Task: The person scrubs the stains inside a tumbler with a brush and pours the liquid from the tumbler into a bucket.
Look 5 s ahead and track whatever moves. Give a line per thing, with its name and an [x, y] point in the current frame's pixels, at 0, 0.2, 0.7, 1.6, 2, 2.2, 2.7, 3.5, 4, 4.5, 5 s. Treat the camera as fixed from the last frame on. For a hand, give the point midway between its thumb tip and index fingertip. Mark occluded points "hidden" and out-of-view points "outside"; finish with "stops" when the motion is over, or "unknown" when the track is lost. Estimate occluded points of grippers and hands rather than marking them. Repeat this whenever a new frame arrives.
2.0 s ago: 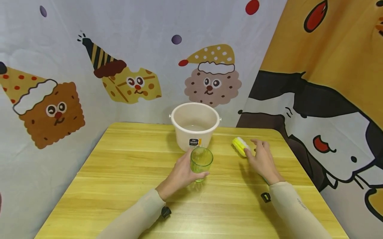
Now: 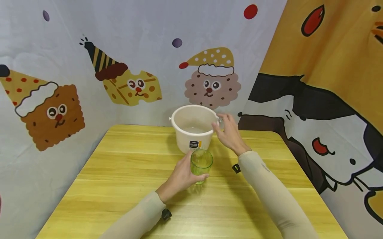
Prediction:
green transparent tumbler: [201, 165] [201, 166] [201, 165] [201, 166] [202, 164] [201, 163] [200, 159] [191, 141] [184, 126] [182, 116] [180, 113]
left hand: [205, 163] [205, 163] [205, 163] [206, 163] [207, 164] [206, 163] [201, 160] [191, 144] [185, 126] [184, 115] [181, 114]
right hand: [216, 119] [213, 117] [208, 115] stops

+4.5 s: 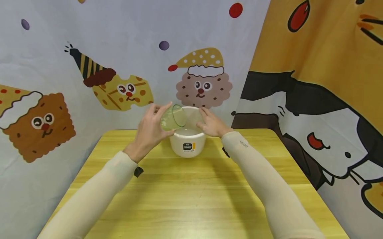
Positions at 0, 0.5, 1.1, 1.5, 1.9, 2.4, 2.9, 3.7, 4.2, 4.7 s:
green transparent tumbler: [172, 119] [171, 116] [170, 111] [169, 110] [171, 109] [174, 111] [174, 111] [170, 113] [164, 116] [162, 120]
left hand: [174, 118] [172, 116] [171, 113] [172, 111] [174, 109] [175, 109] [175, 109] [172, 112] [166, 115] [163, 120]

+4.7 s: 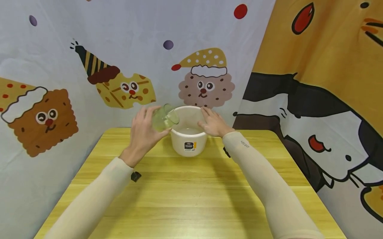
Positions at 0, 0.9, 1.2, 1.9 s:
green transparent tumbler: [165, 119] [168, 144] [168, 152] [169, 161]
left hand: [166, 119] [172, 141] [173, 149] [172, 159]

